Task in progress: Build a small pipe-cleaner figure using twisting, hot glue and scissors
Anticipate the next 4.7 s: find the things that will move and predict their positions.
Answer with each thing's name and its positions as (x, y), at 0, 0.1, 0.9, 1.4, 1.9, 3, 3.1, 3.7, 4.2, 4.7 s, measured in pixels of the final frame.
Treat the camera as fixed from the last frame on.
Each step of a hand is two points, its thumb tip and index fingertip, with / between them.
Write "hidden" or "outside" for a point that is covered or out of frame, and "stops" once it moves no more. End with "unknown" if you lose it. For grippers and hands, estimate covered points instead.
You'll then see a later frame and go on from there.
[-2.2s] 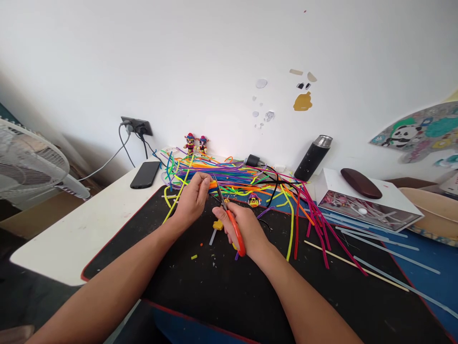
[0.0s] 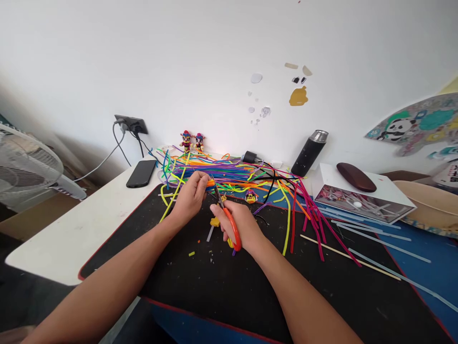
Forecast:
right hand: (211, 206)/(220, 220) (208, 208)/(219, 220) (209, 206)/(222, 222) (212, 208)/(221, 224) (211, 209)/(218, 224) (211, 201)/(211, 216) (210, 202)/(212, 218) (210, 202)/(218, 220) (210, 202)/(220, 220) (211, 201)/(224, 220)

